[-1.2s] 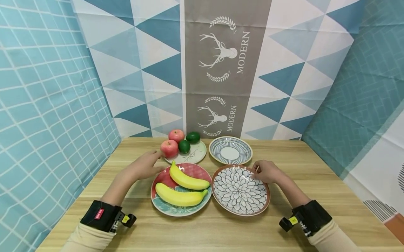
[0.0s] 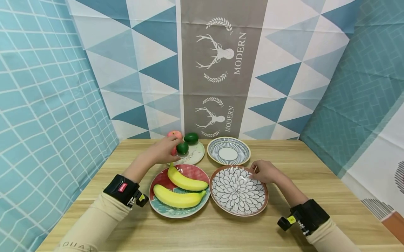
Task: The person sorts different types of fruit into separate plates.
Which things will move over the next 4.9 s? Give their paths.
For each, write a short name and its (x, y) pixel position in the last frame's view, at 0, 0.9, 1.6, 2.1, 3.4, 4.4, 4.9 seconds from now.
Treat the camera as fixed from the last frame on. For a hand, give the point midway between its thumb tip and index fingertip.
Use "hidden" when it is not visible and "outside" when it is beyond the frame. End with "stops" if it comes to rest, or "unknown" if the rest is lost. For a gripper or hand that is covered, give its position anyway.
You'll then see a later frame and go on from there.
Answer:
green avocado: (182, 148) (182, 148) (183, 148) (183, 148) (188, 147) (190, 147) (196, 147)
left hand: (178, 153) (186, 146) (185, 146) (184, 148) (187, 152) (187, 152) (194, 153)

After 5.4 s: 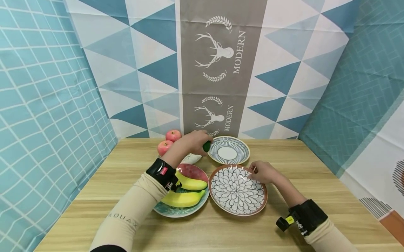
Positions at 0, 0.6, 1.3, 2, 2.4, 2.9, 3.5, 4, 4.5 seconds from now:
green avocado: (206, 146) (219, 152) (233, 167) (241, 187) (246, 196) stops
left hand: (205, 151) (221, 157) (235, 173) (243, 193) (249, 203) (250, 205) (252, 204) (250, 199) (243, 183)

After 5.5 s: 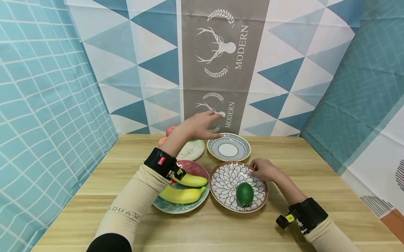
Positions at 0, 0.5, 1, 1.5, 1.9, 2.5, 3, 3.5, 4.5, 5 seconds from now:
green avocado: (192, 135) (192, 135) (192, 135) (192, 135) (194, 133) (195, 133) (196, 134) (197, 135) (198, 136) (203, 136)
left hand: (219, 127) (208, 122) (196, 124) (195, 128) (195, 129) (195, 131) (196, 134) (195, 136) (196, 138) (202, 137)

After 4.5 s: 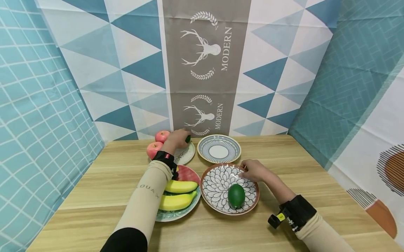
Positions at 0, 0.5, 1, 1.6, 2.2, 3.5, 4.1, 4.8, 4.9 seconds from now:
green avocado: (187, 139) (192, 139) (196, 137) (203, 138) (213, 144) (220, 167) (220, 178) (219, 185) (219, 185)
left hand: (186, 141) (191, 140) (196, 138) (203, 140) (215, 146) (221, 172) (221, 185) (220, 194) (221, 193)

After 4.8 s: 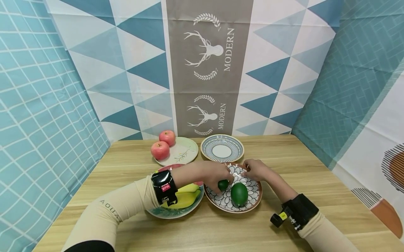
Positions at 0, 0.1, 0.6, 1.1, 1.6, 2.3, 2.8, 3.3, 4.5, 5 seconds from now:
left hand: (223, 192) (223, 192) (224, 187) (220, 169) (201, 141) (175, 137) (164, 139) (161, 146) (161, 152) (162, 151)

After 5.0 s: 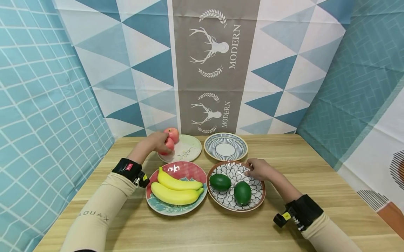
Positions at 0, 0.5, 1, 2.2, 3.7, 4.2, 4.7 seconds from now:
red apple: (166, 146) (166, 146) (167, 147) (166, 147) (167, 147) (170, 145) (180, 139)
left hand: (166, 148) (166, 148) (166, 149) (165, 150) (165, 150) (168, 150) (179, 143)
right hand: (244, 174) (244, 174) (243, 173) (245, 137) (243, 144) stops

